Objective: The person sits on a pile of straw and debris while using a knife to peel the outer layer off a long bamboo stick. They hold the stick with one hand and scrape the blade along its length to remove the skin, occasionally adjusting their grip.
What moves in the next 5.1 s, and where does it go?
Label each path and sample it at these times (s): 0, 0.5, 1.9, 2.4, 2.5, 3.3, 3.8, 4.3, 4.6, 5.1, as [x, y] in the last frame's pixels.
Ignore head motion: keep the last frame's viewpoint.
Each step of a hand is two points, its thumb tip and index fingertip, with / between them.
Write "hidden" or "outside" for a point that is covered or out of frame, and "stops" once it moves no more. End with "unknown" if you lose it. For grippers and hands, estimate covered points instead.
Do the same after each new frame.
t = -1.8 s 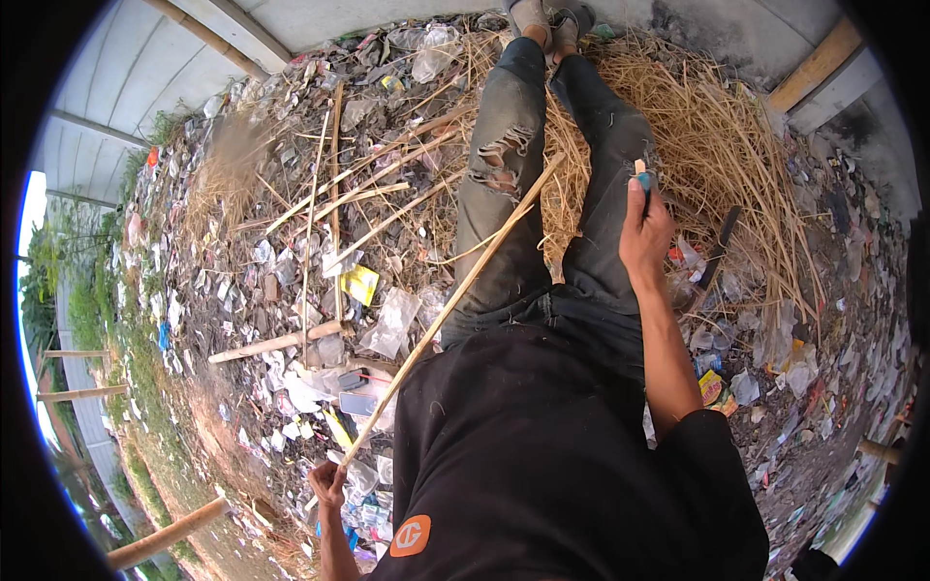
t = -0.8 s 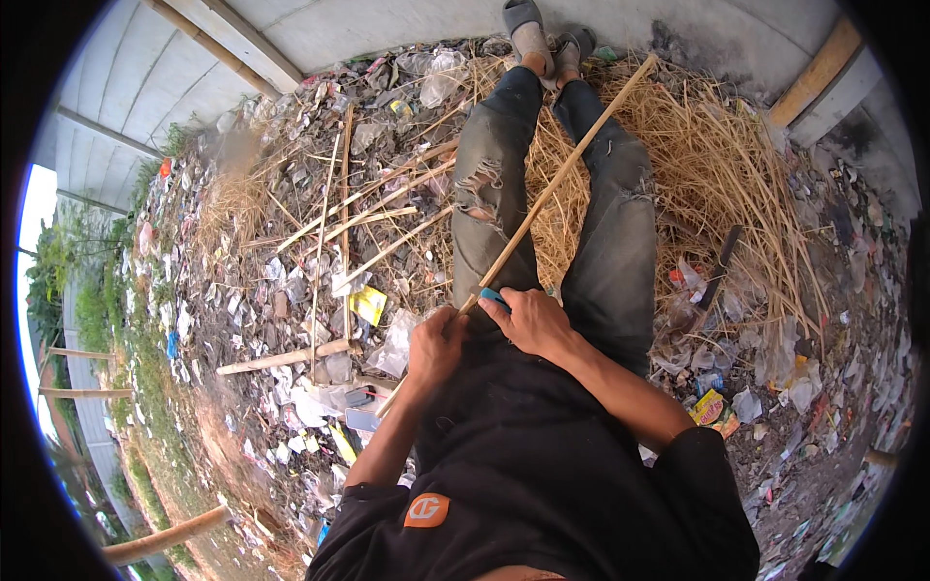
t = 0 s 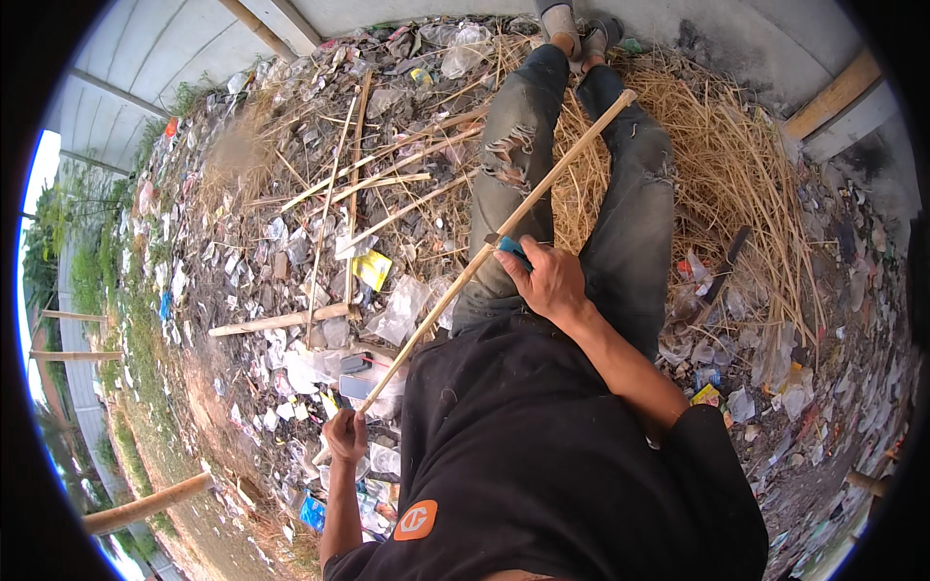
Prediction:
long bamboo stick: [472, 267] [507, 234] [560, 169] [550, 191] [543, 197] [448, 335] [512, 132] [553, 170] [540, 190] [474, 278]
blue utility knife: [510, 247] [605, 186] [510, 251] [493, 273] [493, 269] [653, 185] [540, 213] [501, 263] [489, 274] [512, 254]
left hand: [361, 411]/[357, 419] [396, 344]/[385, 354] [490, 261]/[481, 267] [469, 286]/[462, 279] [456, 299]/[454, 293] [329, 441]/[324, 439] [454, 265]/[448, 277] [482, 270]/[472, 271] [455, 299]/[448, 299] [364, 423]/[358, 424]
right hand: [503, 254]/[528, 261] [580, 183]/[601, 199] [505, 253]/[527, 270] [489, 275]/[514, 285] [486, 276]/[512, 285] [641, 185]/[635, 201] [530, 216]/[551, 238] [494, 267]/[520, 280] [485, 277]/[511, 284] [503, 262]/[527, 275]

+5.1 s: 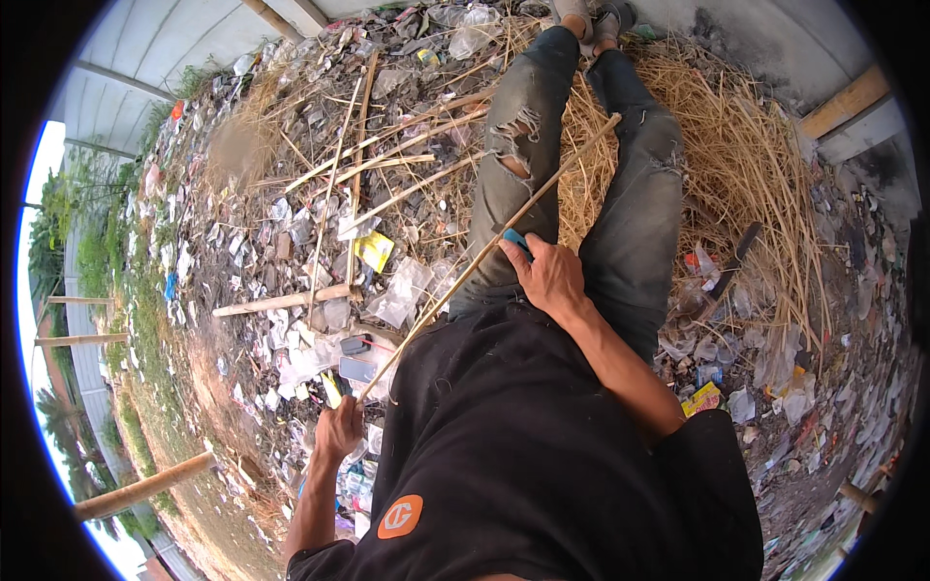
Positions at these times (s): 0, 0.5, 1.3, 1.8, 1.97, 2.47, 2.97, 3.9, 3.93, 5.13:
long bamboo stick: [477, 261] [473, 268] [438, 187] [369, 123] [431, 115] [573, 139] [550, 188] [509, 180] [515, 173] [475, 257]
blue utility knife: [514, 240] [642, 124] [662, 17] [587, 64] [552, 112] [509, 231] [505, 244] [594, 161] [582, 173] [536, 215]
left hand: [360, 405]/[354, 405] [350, 390]/[345, 389] [339, 350]/[338, 357] [363, 249]/[376, 278] [415, 213]/[418, 243] [484, 240]/[479, 249] [450, 286]/[441, 288] [391, 324]/[385, 329] [402, 313]/[394, 319] [357, 389]/[354, 395]
right hand: [504, 248]/[529, 262] [627, 124]/[635, 147] [645, 16]/[668, 24] [571, 68]/[602, 91] [539, 114]/[568, 139] [501, 236]/[526, 247] [500, 249]/[524, 261] [584, 161]/[595, 191] [572, 173]/[585, 202] [516, 227]/[540, 243]

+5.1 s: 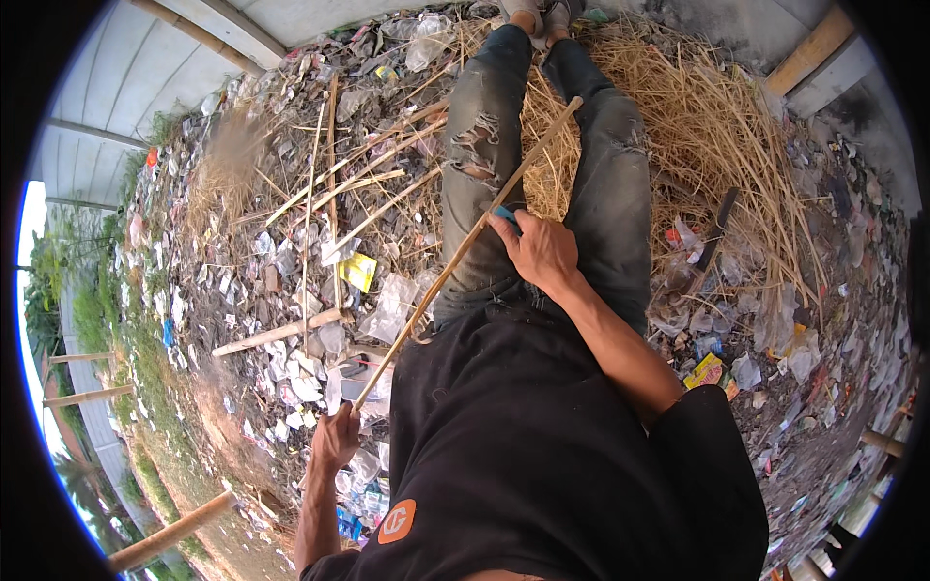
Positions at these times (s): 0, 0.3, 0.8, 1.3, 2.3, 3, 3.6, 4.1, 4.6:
long bamboo stick: [453, 264] [442, 211] [480, 238] [482, 233] [489, 199] [540, 158] [475, 232] [459, 287] [517, 154]
blue utility knife: [504, 215] [490, 153] [665, 67] [516, 181] [751, 110] [488, 244] [484, 241] [752, 37] [534, 171]
left hand: [357, 409]/[355, 415] [350, 395]/[350, 401] [365, 367]/[360, 371] [359, 362]/[355, 364] [377, 330]/[372, 339] [463, 245]/[458, 261] [376, 372]/[371, 378] [347, 407]/[347, 413] [431, 261]/[425, 276]
right hand: [485, 230]/[513, 242] [491, 157]/[527, 163] [642, 66]/[659, 99] [517, 194]/[543, 196] [750, 87]/[737, 101] [483, 249]/[512, 261] [473, 252]/[502, 259] [742, 33]/[742, 70] [525, 174]/[556, 197]

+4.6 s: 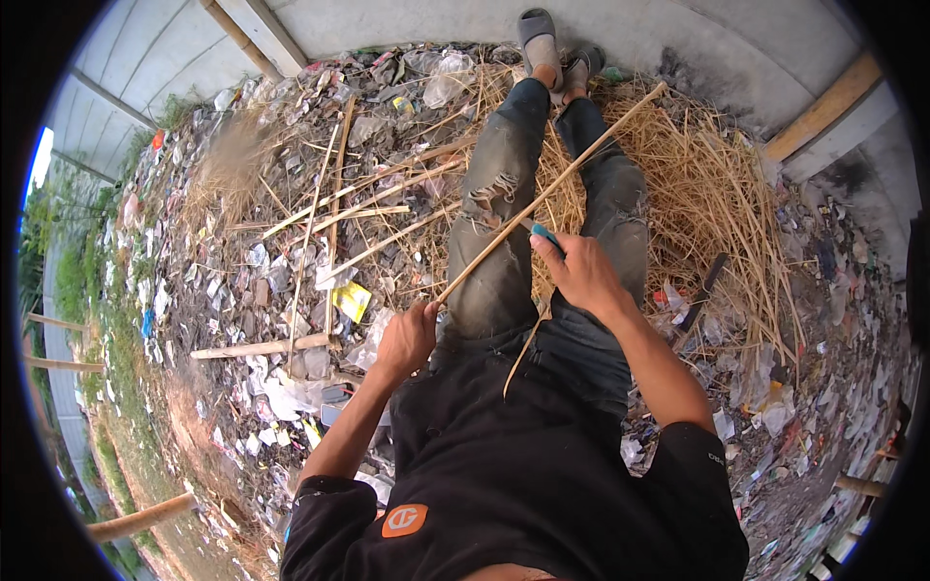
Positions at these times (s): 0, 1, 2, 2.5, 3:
long bamboo stick: [526, 212] [448, 308] [539, 190] [528, 201] [459, 263]
blue utility knife: [543, 234] [539, 231] [486, 277] [473, 289] [474, 272]
left hand: [432, 306]/[424, 319] [331, 446]/[326, 453] [451, 290]/[443, 306] [445, 303]/[435, 313] [353, 409]/[349, 418]
right hand: [536, 237]/[560, 260] [536, 233]/[549, 253] [480, 280]/[505, 296] [465, 297]/[494, 302] [466, 279]/[496, 284]

